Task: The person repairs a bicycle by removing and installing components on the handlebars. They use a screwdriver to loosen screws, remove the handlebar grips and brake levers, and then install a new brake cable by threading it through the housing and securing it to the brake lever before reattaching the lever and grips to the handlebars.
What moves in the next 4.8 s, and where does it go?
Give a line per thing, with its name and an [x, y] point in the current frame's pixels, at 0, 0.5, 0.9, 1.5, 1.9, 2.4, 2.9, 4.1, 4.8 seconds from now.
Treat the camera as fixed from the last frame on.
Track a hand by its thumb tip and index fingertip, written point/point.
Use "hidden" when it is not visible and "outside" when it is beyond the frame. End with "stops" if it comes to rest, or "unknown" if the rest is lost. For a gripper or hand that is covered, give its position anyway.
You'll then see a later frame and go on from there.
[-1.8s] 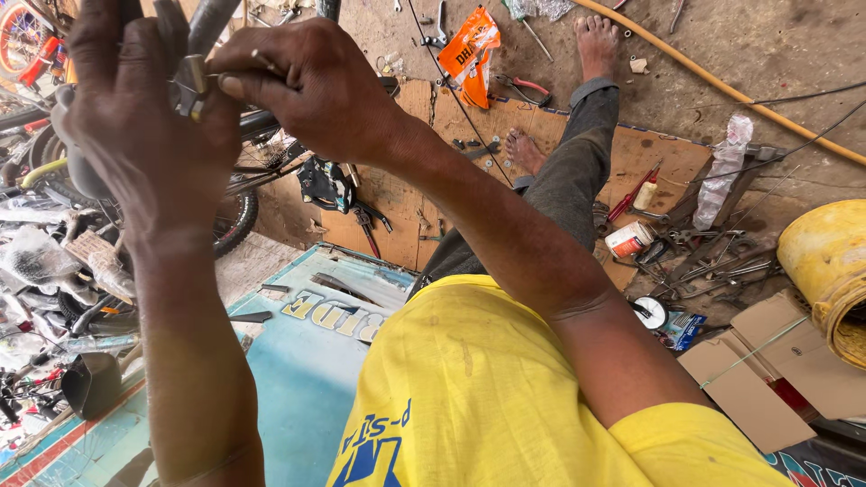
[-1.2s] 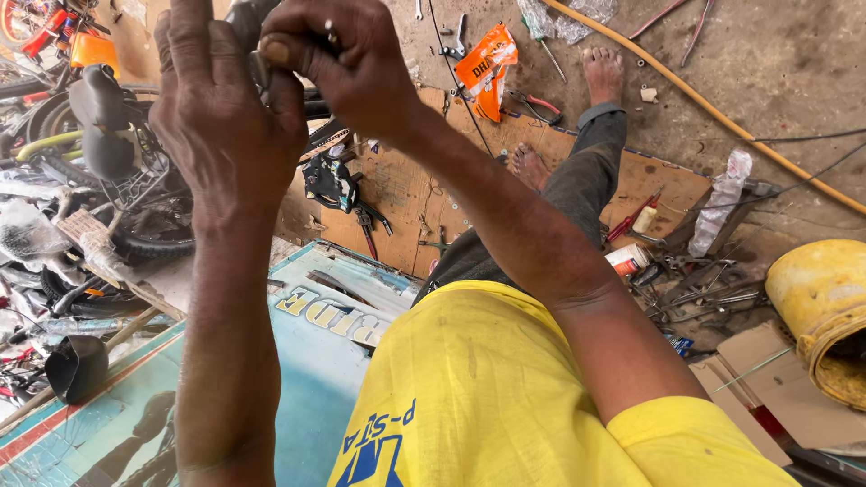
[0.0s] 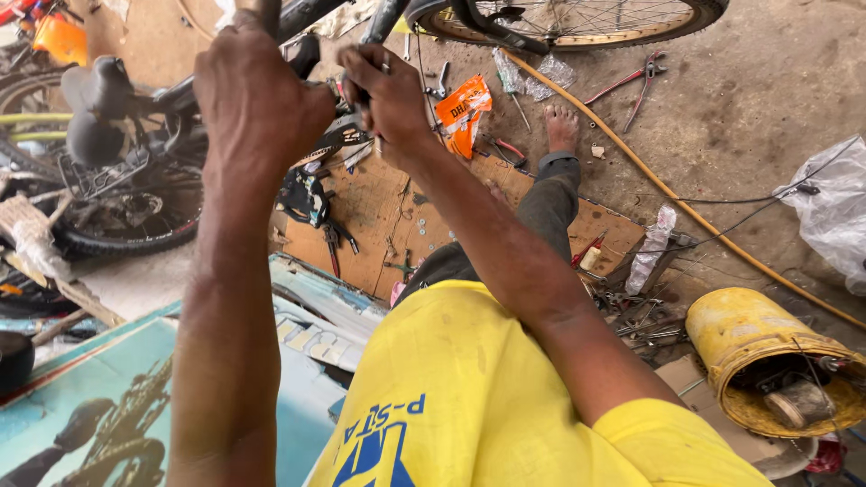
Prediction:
black bicycle: [291, 27] [303, 15] [263, 101] [235, 144] [205, 148] [202, 152] [216, 161] [200, 237] [188, 251]
black rubber handlebar grip: hidden [250, 228] [258, 261] [275, 287] [266, 288] [268, 283] [276, 284] [245, 275] [268, 251]
silver and black brake lever: hidden [271, 174] [271, 174] [314, 185] [301, 186] [291, 183] [287, 192] [264, 202] [265, 206]
red Y-shaped hex wrench: [377, 133] [411, 144] [444, 213] [466, 253] [498, 240] [356, 253] [370, 230] hidden [381, 224]
thin black brake cable: [425, 95] [425, 178] [415, 200] [378, 241] hidden hidden hidden hidden hidden
left hand: [288, 83]/[256, 46] [295, 119]/[280, 87] [296, 160]/[296, 121] [326, 206]/[299, 187] [331, 213]/[293, 184] [329, 211]/[286, 182] [332, 211]/[289, 184] [273, 208]/[261, 190] [213, 208]/[237, 194]
right hand: [350, 62]/[341, 71] [391, 77]/[385, 82] [404, 162]/[399, 161] [417, 223]/[413, 212] [465, 219]/[459, 211] [326, 229]/[316, 213] [343, 208]/[334, 194] [340, 178]/[333, 168] [330, 160]/[329, 146]

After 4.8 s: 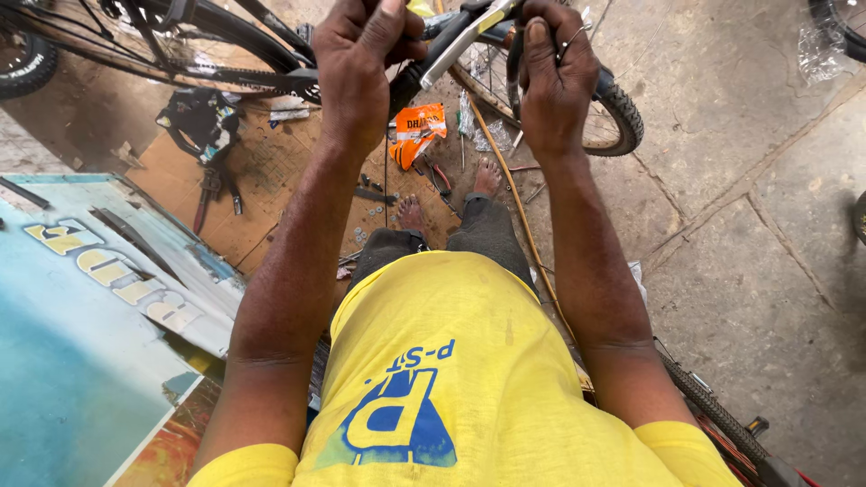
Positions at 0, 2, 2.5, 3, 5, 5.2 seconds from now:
black bicycle: [264, 47] outside outside outside outside outside
black rubber handlebar grip: [399, 89] [493, 169] [477, 159] [444, 169] [507, 91] [558, 91]
silver and black brake lever: [467, 30] outside stops
left hand: [387, 4]/[406, 8] [520, 189]/[513, 189] [494, 185]/[481, 175] [466, 204]/[452, 196] [534, 78]/[532, 96] [594, 100]/[582, 93]
right hand: [535, 23]/[519, 14] outside outside outside unknown

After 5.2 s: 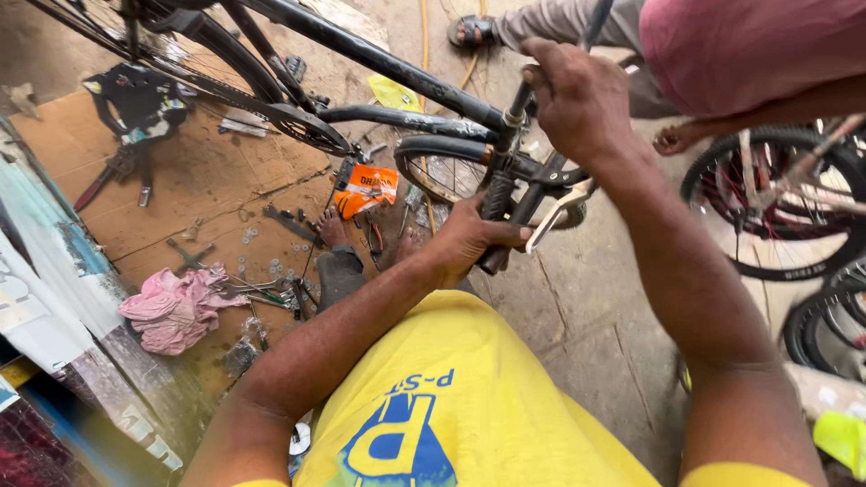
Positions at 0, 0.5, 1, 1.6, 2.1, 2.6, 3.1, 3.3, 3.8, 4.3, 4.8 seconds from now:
black bicycle: [399, 70] [388, 64] [407, 42] outside outside outside outside outside outside outside outside
black rubber handlebar grip: [495, 206] [497, 210] [507, 167] [448, 149] [593, 121] [635, 96] [614, 95] [628, 96] [643, 79] [784, 142] [770, 192]
red Y-shaped hex wrench: hidden [649, 73] [676, 122] [672, 212] [723, 200] [684, 129] [629, 138] [614, 139] [634, 99] [669, 27] [737, 71]
left hand: [525, 227]/[515, 214] [529, 241]/[530, 229] [533, 207]/[550, 189] [478, 161]/[472, 154] [614, 165]/[612, 152] [643, 138]/[676, 93] [635, 145]/[638, 130] [635, 139]/[637, 128] [596, 98]/[623, 71] [662, 39]/[670, 36] [713, 91]/[743, 90]
right hand: [523, 59]/[525, 38] [571, 50]/[575, 27] [755, 45]/[718, 40] [761, 164]/[738, 146] [810, 194]/[804, 172] [742, 127]/[743, 108] [669, 122]/[670, 106] [631, 126]/[621, 110] [653, 84]/[694, 68] [798, 169]/[821, 162] [795, 187]/[795, 193]

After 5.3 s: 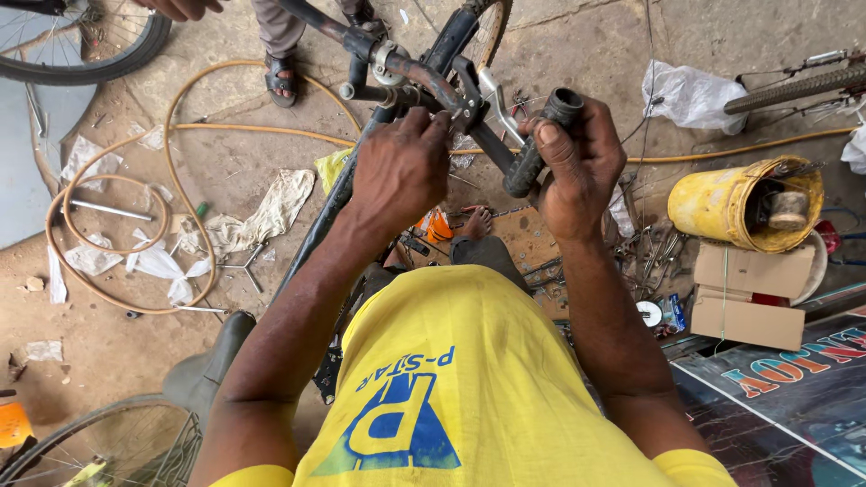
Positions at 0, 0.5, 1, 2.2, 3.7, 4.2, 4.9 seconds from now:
black bicycle: [341, 189] [337, 195] [340, 260] [314, 256] [380, 172] [369, 183] [410, 147]
black rubber handlebar grip: [541, 142] [539, 143] [544, 146] [546, 154] [592, 101] [563, 86] [498, 164]
silver and black brake lever: [484, 92] [484, 92] [484, 92] [484, 92] [554, 83] [533, 71] [551, 104]
red Y-shaped hex wrench: hidden hidden hidden [437, 131] [455, 118] [427, 106] hidden
left hand: [441, 139]/[447, 118] [447, 141]/[447, 111] [449, 138]/[452, 116] [439, 136]/[445, 131] [469, 120]/[441, 111] [411, 97]/[405, 92] [489, 135]/[474, 108]
right hand: [550, 127]/[554, 106] [544, 128]/[549, 107] [559, 129]/[557, 112] [557, 137]/[557, 116] [571, 113]/[581, 75] [541, 106]/[551, 63] [472, 199]/[513, 144]

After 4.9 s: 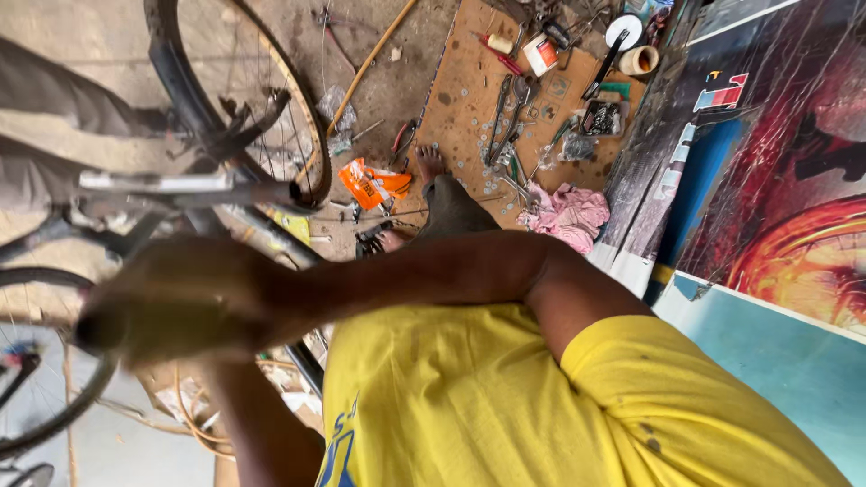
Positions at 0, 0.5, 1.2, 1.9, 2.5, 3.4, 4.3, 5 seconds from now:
black bicycle: [257, 237] [257, 237] [269, 256] [258, 334] [250, 336] [249, 336] [250, 373] [211, 278]
black rubber handlebar grip: [122, 329] [215, 302] outside [6, 179] [2, 179] [25, 146] [29, 204] outside
silver and black brake lever: [135, 185] [135, 185] [171, 88] [161, 149] [192, 130] [286, 119] [230, 164] [221, 168]
red Y-shaped hex wrench: hidden hidden [4, 193] [20, 211] [29, 217] [41, 180] [32, 225] outside
left hand: [149, 260]/[117, 256] [202, 314]/[231, 267] [30, 171]/[20, 190] [36, 185]/[29, 200] [32, 187]/[25, 204] [52, 161]/[40, 160] [28, 185]/[24, 197] [9, 193]/[13, 205]
right hand: [148, 369]/[100, 310] [205, 354]/[164, 299] [38, 130]/[96, 123] [107, 196]/[62, 205] [101, 182]/[112, 176] [213, 163]/[210, 156] [170, 219]/[115, 209] [142, 224]/[106, 209]

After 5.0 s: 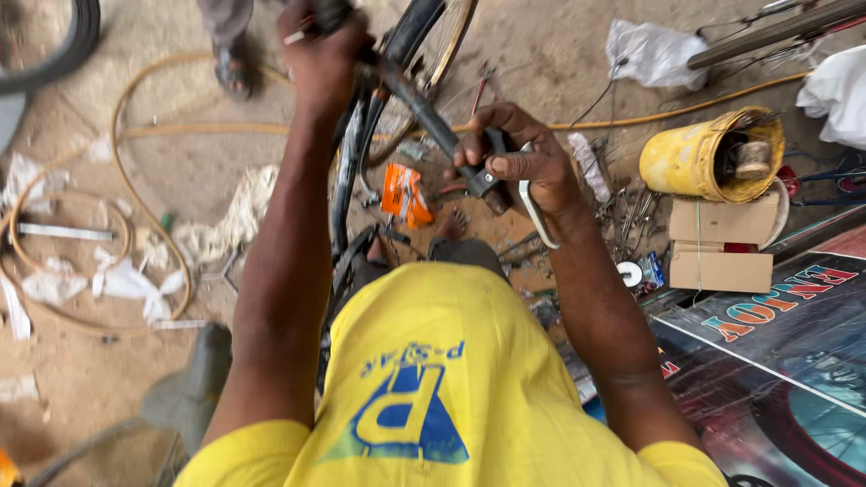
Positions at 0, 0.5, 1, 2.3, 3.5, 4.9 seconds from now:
black rubber handlebar grip: [332, 14] [441, 193] [481, 221] [486, 200] [467, 147] [467, 221]
silver and black brake lever: [509, 169] [540, 151] [535, 145] [498, 149] [502, 139] [482, 145]
red Y-shaped hex wrench: [303, 30] [394, 180] [441, 222] [453, 174] [435, 151] [456, 164]
left hand: [359, 18]/[350, 25] [441, 228]/[456, 169] [475, 239]/[479, 179] [462, 195]/[475, 159] [491, 177]/[471, 146] [462, 268]/[469, 164]
right hand: [498, 173]/[483, 140] [526, 196]/[545, 172] [522, 157]/[512, 120] [513, 172]/[496, 172] [519, 157]/[497, 166] [497, 159]/[477, 133]

